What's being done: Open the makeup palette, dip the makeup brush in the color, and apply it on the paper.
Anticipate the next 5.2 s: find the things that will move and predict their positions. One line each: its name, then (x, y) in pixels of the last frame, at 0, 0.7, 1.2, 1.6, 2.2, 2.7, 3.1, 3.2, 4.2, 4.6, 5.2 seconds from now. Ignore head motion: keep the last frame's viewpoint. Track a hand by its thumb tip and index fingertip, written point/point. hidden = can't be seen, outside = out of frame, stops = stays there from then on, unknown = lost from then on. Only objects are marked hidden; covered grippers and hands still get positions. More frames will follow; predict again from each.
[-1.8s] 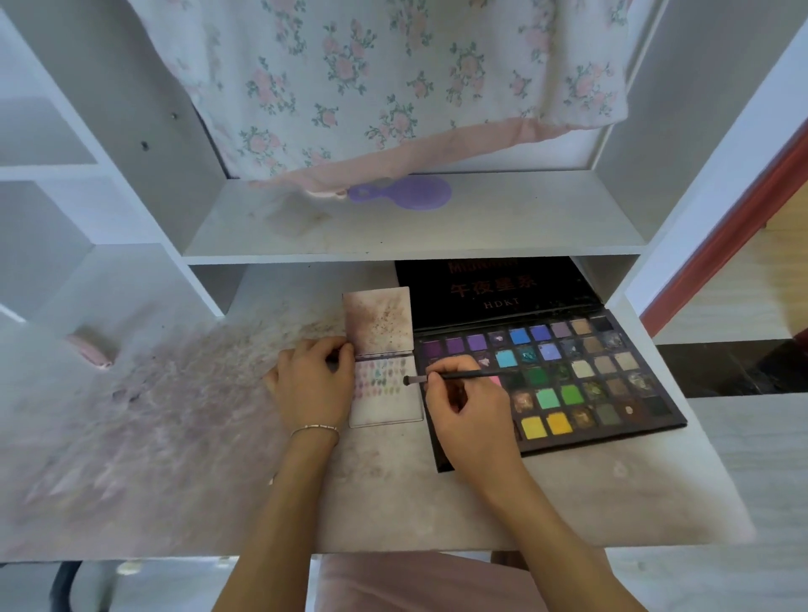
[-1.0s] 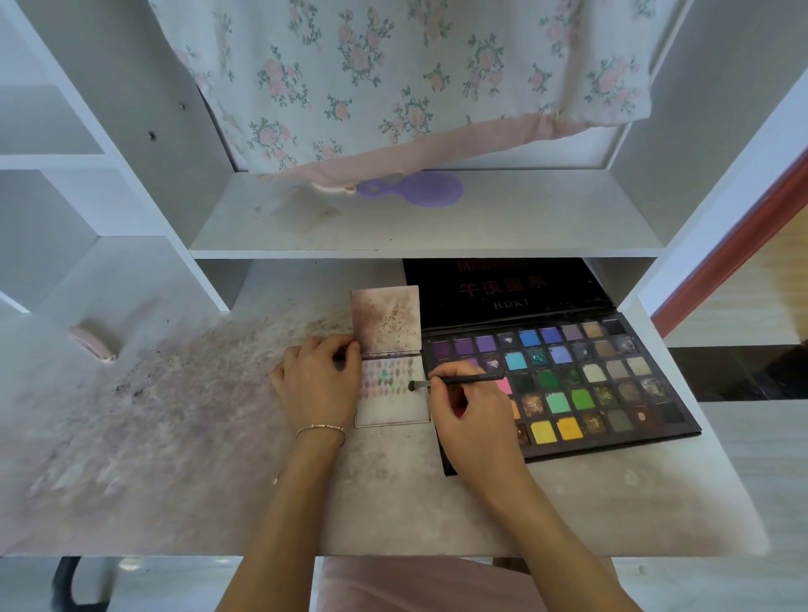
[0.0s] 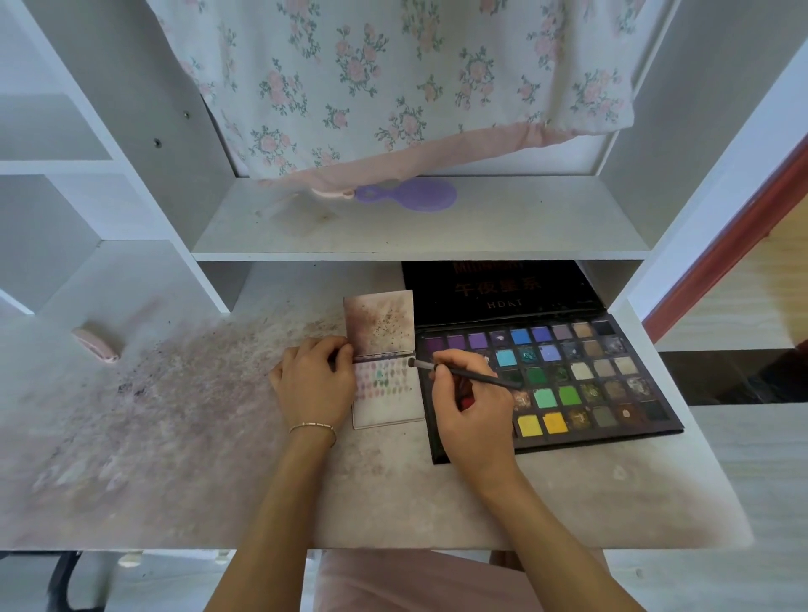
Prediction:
black makeup brush: (465, 374) (447, 381) (466, 384) (545, 421) (514, 413) (502, 419) (502, 423) (504, 419) (407, 429) stops
left hand: (340, 342)/(345, 342) (334, 351)/(335, 353) (331, 352)/(335, 354) (326, 358)/(334, 368) (337, 369)/(343, 374) (336, 370)/(342, 373) (337, 369)/(344, 373) stops
right hand: (438, 366)/(432, 353) (421, 378)/(413, 379) (437, 377)/(428, 380) (512, 414)/(499, 415) (473, 404)/(467, 407) (462, 418)/(458, 417) (462, 421)/(459, 421) (466, 418)/(461, 418) (374, 434)/(366, 433) stops

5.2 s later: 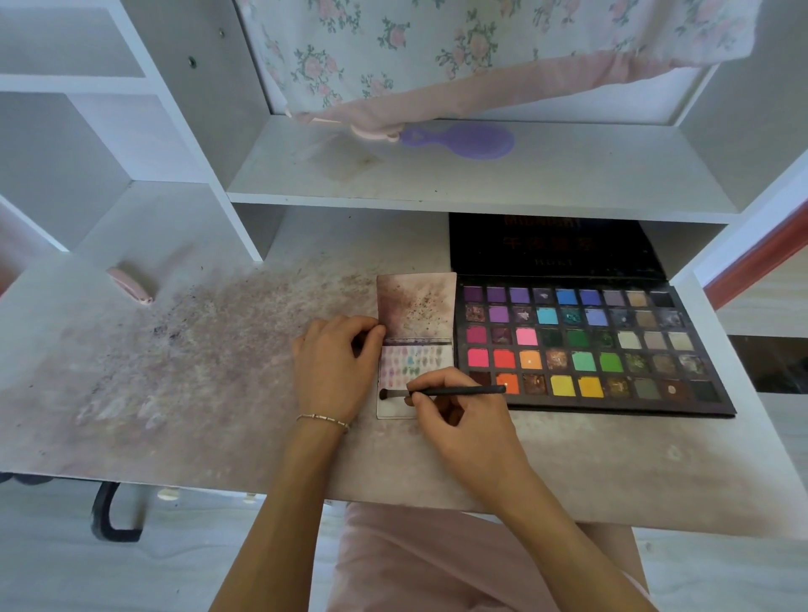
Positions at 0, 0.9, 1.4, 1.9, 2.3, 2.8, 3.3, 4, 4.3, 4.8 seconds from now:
black makeup brush: (443, 391) (545, 391) (592, 390) (578, 390) (589, 389) (470, 402) (453, 395) (450, 397) (451, 397) (477, 388)
right hand: (411, 396)/(404, 394) (498, 384)/(492, 379) (543, 385)/(538, 382) (532, 390)/(530, 390) (538, 385)/(537, 386) (435, 403)/(435, 402) (422, 395)/(419, 395) (423, 397)/(418, 399) (423, 397)/(418, 398) (447, 383)/(436, 371)

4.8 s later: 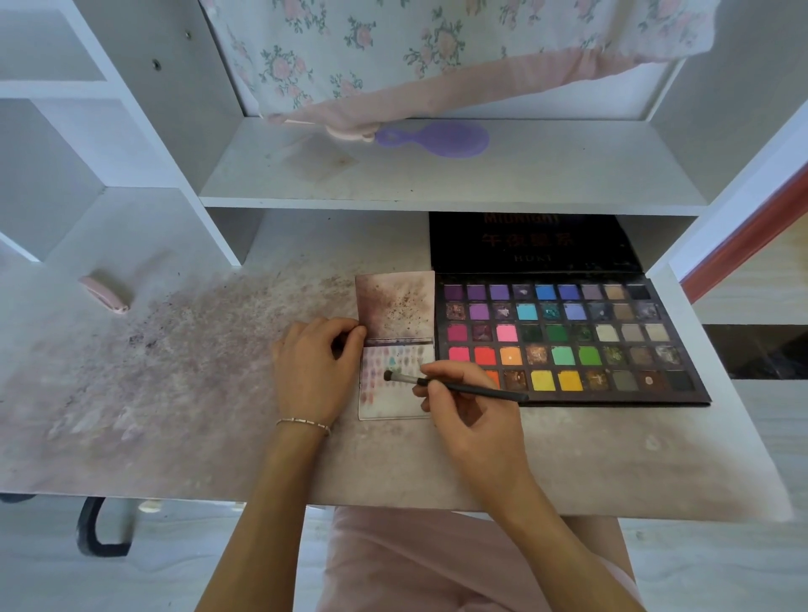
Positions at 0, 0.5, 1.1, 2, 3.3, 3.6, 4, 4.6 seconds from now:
black makeup brush: (456, 386) (599, 388) (593, 389) (603, 389) (438, 393) (437, 394) (437, 392) (470, 384)
right hand: (426, 383)/(414, 371) (549, 377)/(547, 365) (544, 383)/(542, 383) (555, 378)/(554, 381) (413, 395)/(406, 398) (412, 398)/(406, 399) (414, 395)/(408, 397) (439, 379)/(423, 365)

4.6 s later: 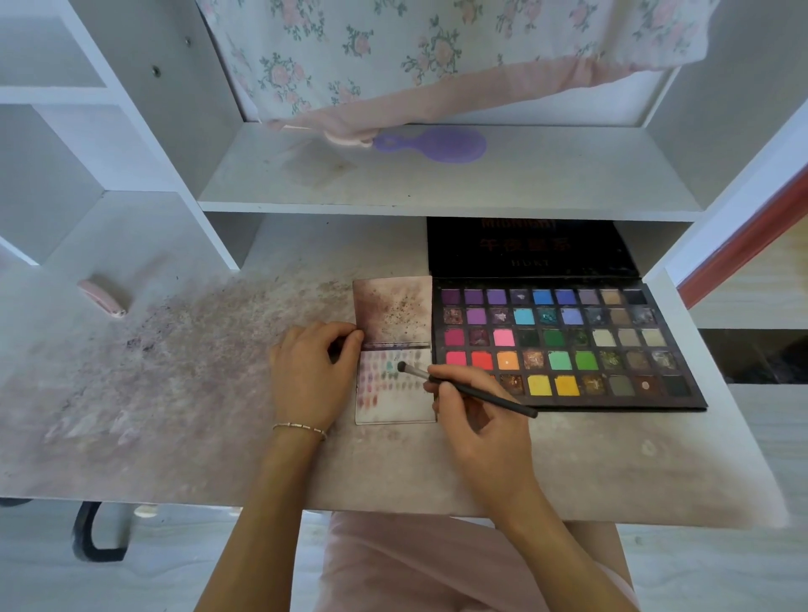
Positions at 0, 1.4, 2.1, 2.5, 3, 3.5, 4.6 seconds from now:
black makeup brush: (466, 389) (616, 421) (511, 406) (450, 396) (446, 396) (446, 396) (604, 397)
right hand: (435, 384)/(419, 370) (570, 404)/(576, 401) (474, 402)/(475, 398) (429, 395)/(417, 390) (425, 395)/(413, 394) (425, 396)/(415, 394) (559, 387)/(553, 383)

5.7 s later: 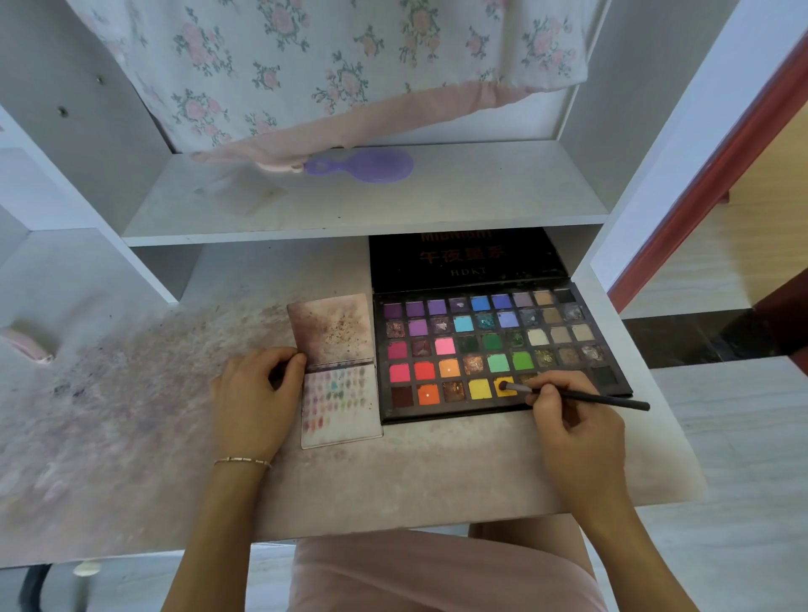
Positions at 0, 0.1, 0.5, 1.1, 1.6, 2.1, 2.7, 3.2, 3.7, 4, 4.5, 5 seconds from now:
black makeup brush: (574, 395) (572, 394) (581, 395) (408, 408) (391, 408) (388, 412) (386, 413) (403, 401) (511, 400) (608, 393) stops
right hand: (540, 389)/(530, 386) (537, 387)/(529, 387) (548, 390)/(535, 387) (378, 412)/(369, 410) (364, 410)/(352, 412) (363, 414)/(351, 416) (361, 416)/(348, 420) (375, 400)/(359, 400) (470, 394)/(462, 386) (564, 382)/(562, 374) (556, 385)/(551, 384) (558, 382)/(553, 383)

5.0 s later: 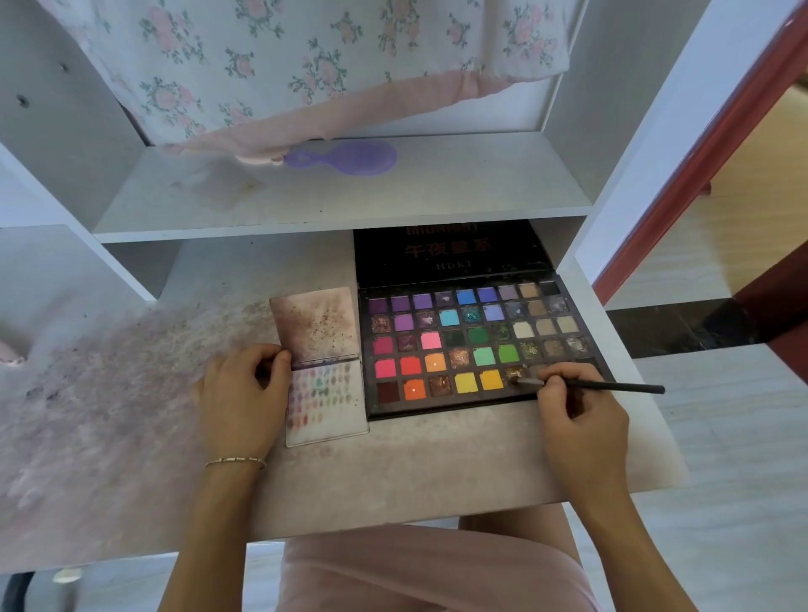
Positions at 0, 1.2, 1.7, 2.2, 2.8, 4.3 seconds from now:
black makeup brush: (587, 385) (385, 404) (385, 405) (385, 405) (481, 391) (608, 386)
right hand: (543, 375)/(537, 376) (360, 405)/(346, 407) (361, 405)/(347, 409) (360, 406)/(348, 408) (452, 383)/(436, 378) (565, 375)/(559, 374)

